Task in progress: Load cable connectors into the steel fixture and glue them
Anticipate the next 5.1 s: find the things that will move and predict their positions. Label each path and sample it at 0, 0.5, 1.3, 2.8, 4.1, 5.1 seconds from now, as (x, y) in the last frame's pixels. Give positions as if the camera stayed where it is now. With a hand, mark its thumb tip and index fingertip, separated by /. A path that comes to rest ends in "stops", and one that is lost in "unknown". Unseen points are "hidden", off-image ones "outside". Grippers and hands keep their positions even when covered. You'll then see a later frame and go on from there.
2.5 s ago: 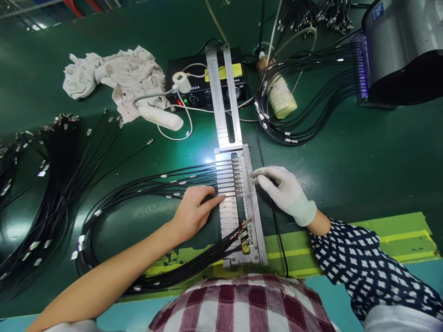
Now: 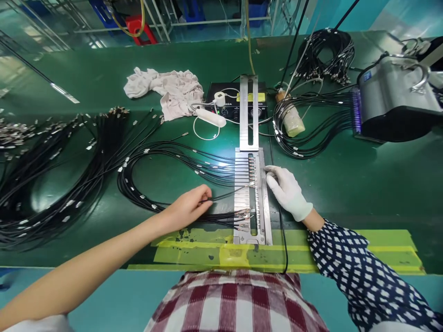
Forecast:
looped bundle of black cables with metal connectors: (176, 183) (181, 176) (182, 174) (179, 180) (181, 177) (183, 175)
left hand: (211, 201)/(211, 201) (229, 193)/(238, 192) (227, 192)/(238, 190) (204, 206)/(202, 205) (225, 201)/(238, 195) (235, 198)/(244, 198)
right hand: (267, 177)/(264, 170) (268, 176)/(264, 170) (266, 176)/(263, 172) (268, 182)/(264, 175) (268, 181)/(264, 176) (268, 185)/(265, 180)

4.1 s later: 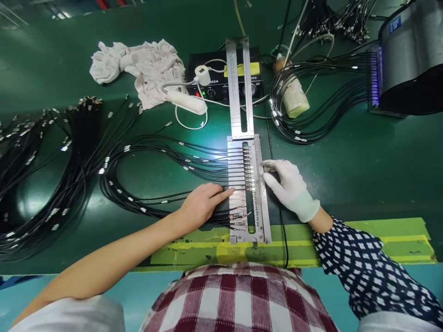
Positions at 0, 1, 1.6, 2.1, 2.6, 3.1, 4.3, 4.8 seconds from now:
left hand: (218, 200)/(232, 191) (229, 197)/(238, 196) (218, 216)/(224, 209) (218, 205)/(224, 202) (221, 202)/(237, 198) (217, 206)/(233, 201) (215, 205)/(218, 202) (221, 210)/(233, 206)
right hand: (265, 175)/(261, 168) (266, 179)/(262, 173) (266, 184)/(263, 176) (266, 182)/(262, 176) (266, 181)/(262, 175) (266, 182)/(263, 177) stops

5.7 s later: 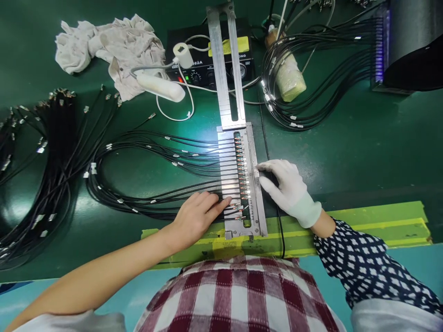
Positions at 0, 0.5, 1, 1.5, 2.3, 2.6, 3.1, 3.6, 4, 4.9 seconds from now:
looped bundle of black cables with metal connectors: (154, 175) (150, 182) (153, 177) (156, 176) (149, 182) (149, 184) (150, 183) (150, 184) (152, 181) (154, 179)
left hand: (215, 205)/(228, 198) (216, 228)/(221, 230) (221, 209)/(234, 206) (227, 207)/(238, 205) (232, 207)/(247, 202) (226, 216)/(234, 209) (221, 229)/(222, 226) (212, 218)/(216, 220) (207, 214)/(226, 208) (209, 214)/(226, 209)
right hand: (261, 177)/(258, 171) (261, 182)/(258, 175) (261, 180)/(258, 174) (261, 180)/(257, 174) (262, 185)/(257, 176) stops

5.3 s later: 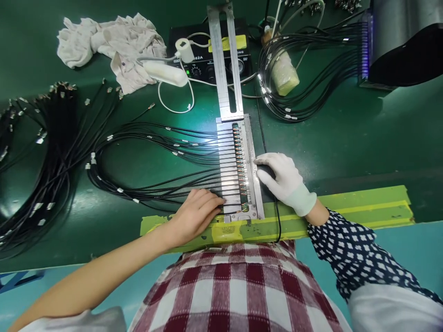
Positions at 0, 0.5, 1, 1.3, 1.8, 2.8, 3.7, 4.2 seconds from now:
looped bundle of black cables with metal connectors: (154, 168) (154, 167) (155, 167) (153, 169) (154, 169) (158, 166) (158, 166) (143, 171)
left hand: (217, 209)/(224, 205) (208, 206)/(226, 203) (208, 208)/(224, 200) (227, 203)/(241, 199) (215, 218)/(225, 212) (220, 218)/(228, 211) (211, 213)/(225, 206) (236, 212)/(249, 206)
right hand: (260, 171)/(254, 165) (260, 170)/(254, 165) (260, 169)/(255, 165) (260, 170)/(254, 165) (260, 170)/(254, 165) (259, 170)/(254, 165) (259, 171)/(255, 166) (267, 161)/(262, 155)

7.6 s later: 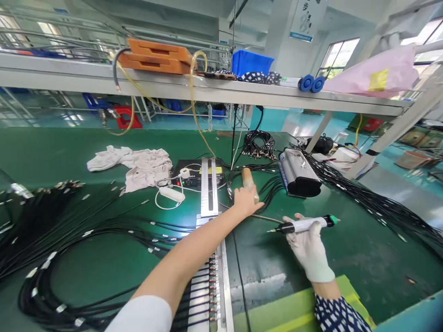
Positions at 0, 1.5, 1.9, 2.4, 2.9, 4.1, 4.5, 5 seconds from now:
glue dispenser pen with hose: (305, 224) (244, 224) (242, 224) (243, 223) (244, 223) (244, 226) (245, 226) (248, 228)
left hand: (264, 203)/(255, 186) (197, 225)/(198, 215) stops
right hand: (315, 222)/(298, 218) (220, 225)/(219, 219) (219, 224)/(218, 219) (219, 225)/(219, 220) (220, 224)/(219, 219) (221, 227)/(220, 223) stops

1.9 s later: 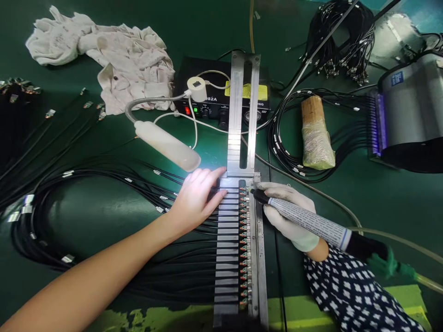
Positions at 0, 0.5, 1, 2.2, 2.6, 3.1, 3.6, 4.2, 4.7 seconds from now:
glue dispenser pen with hose: (320, 228) (323, 228) (322, 226) (325, 234) (325, 234) (337, 246) (326, 243) (327, 245) (326, 241)
right hand: (263, 203)/(265, 196) (264, 205)/(266, 199) (264, 201)/(265, 196) (267, 209)/(267, 205) (265, 208)/(266, 204) (270, 215)/(273, 208) (265, 216)/(266, 210) stops

